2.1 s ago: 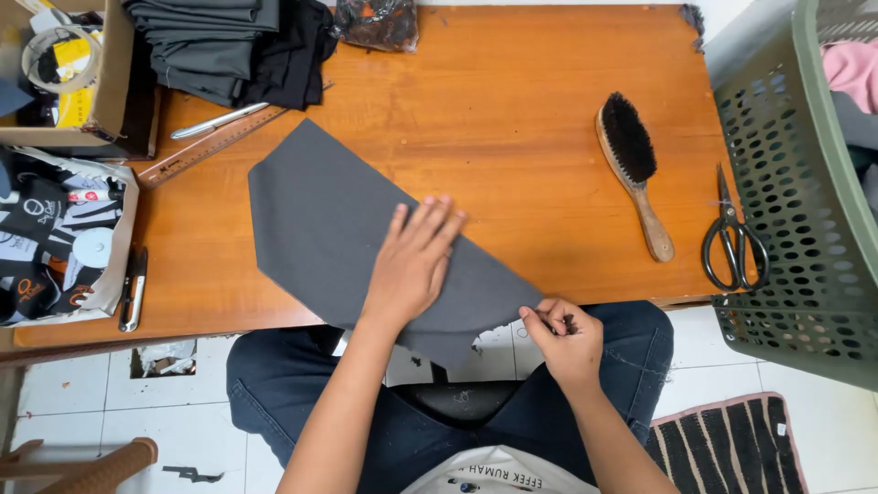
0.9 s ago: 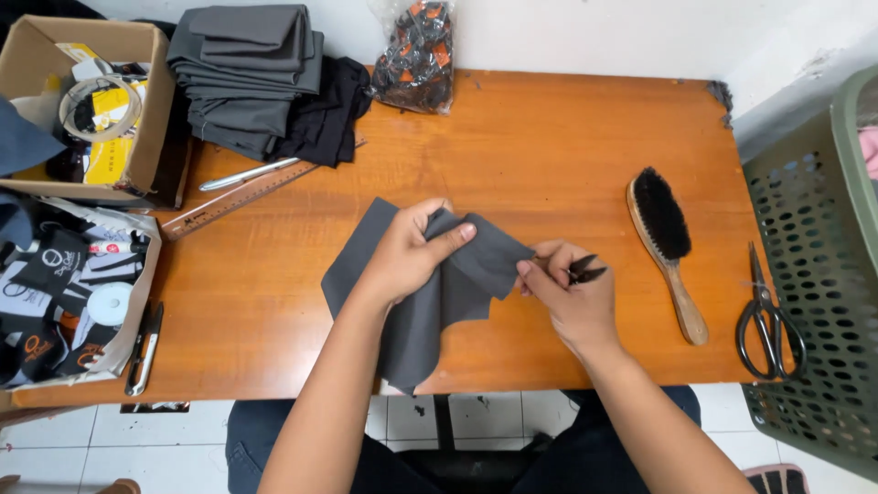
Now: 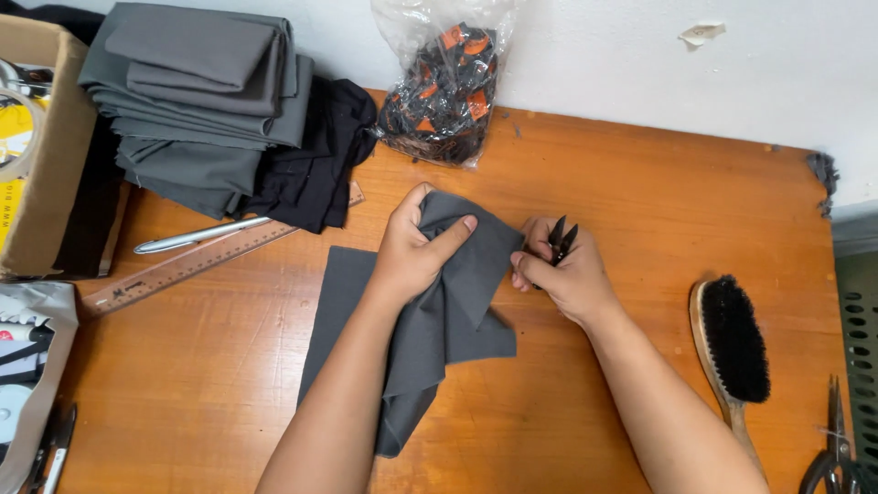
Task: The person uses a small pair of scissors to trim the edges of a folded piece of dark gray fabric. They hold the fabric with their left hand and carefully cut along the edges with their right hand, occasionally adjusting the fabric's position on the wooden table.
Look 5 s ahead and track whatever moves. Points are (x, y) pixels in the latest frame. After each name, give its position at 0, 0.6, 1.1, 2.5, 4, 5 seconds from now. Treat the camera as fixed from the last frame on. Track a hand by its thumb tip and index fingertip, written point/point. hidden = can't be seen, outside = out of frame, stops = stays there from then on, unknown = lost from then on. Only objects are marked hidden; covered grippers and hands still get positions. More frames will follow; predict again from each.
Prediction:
dark gray fabric piece: (423, 313) (414, 302) (407, 309) stops
small black thread snips: (561, 242) (551, 232) (523, 254) (509, 256) (512, 261) (513, 262)
left hand: (473, 218)/(455, 216) (451, 197)/(462, 206) (478, 253)/(463, 235) (471, 233)/(459, 226) stops
right hand: (514, 262)/(553, 266) (507, 260)/(546, 260) (525, 233)/(506, 252) (506, 237)/(507, 270) stops

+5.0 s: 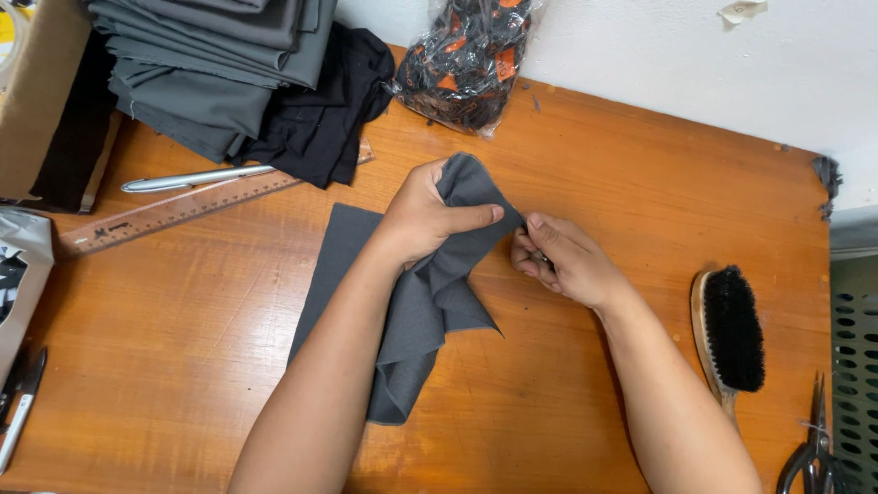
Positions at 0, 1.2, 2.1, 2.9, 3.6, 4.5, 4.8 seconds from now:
small black thread snips: (536, 246) (535, 245) (535, 245) (535, 244) (536, 243) (561, 219) (568, 214)
right hand: (534, 213)/(531, 253) (533, 213)/(529, 255) (530, 213)/(528, 254) (530, 210)/(532, 255) (533, 209)/(532, 257) (589, 188)/(552, 226) (516, 230)/(555, 230)

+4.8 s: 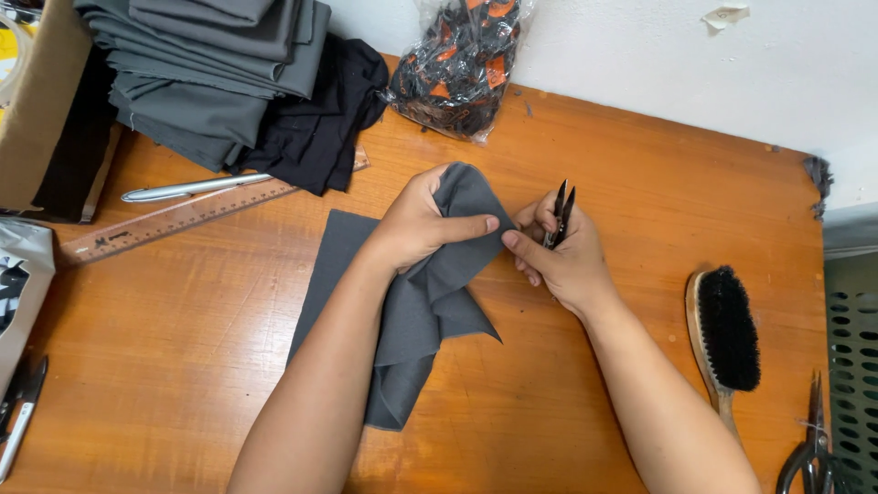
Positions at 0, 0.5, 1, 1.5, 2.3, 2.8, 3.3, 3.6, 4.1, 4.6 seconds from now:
small black thread snips: (560, 217) (568, 219) (556, 226) (535, 250) (534, 247) (532, 236) (533, 247) stops
left hand: (494, 223)/(482, 206) (487, 208)/(476, 195) (486, 209)/(476, 196) (484, 204)/(472, 194) (483, 205)/(471, 194) (482, 204)/(471, 195) (484, 208)/(472, 197) stops
right hand: (509, 233)/(547, 232) (537, 211)/(564, 225) (580, 191)/(549, 227) (535, 209)/(523, 255) (527, 204)/(519, 257) (536, 204)/(528, 253) (528, 197)/(520, 255) (526, 202)/(517, 257) stops

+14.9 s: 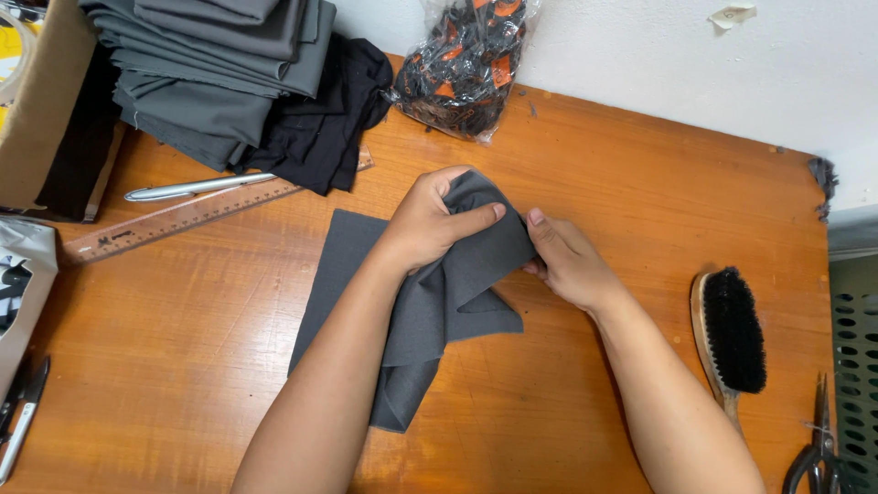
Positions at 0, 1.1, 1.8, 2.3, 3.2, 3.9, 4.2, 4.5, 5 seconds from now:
left hand: (502, 209)/(498, 207) (501, 211)/(497, 211) (498, 203)/(497, 208) (500, 202)/(502, 211) (503, 206)/(510, 212) (506, 206)/(511, 214) (509, 210)/(514, 216) (505, 207)/(510, 209) (496, 202)/(501, 210)

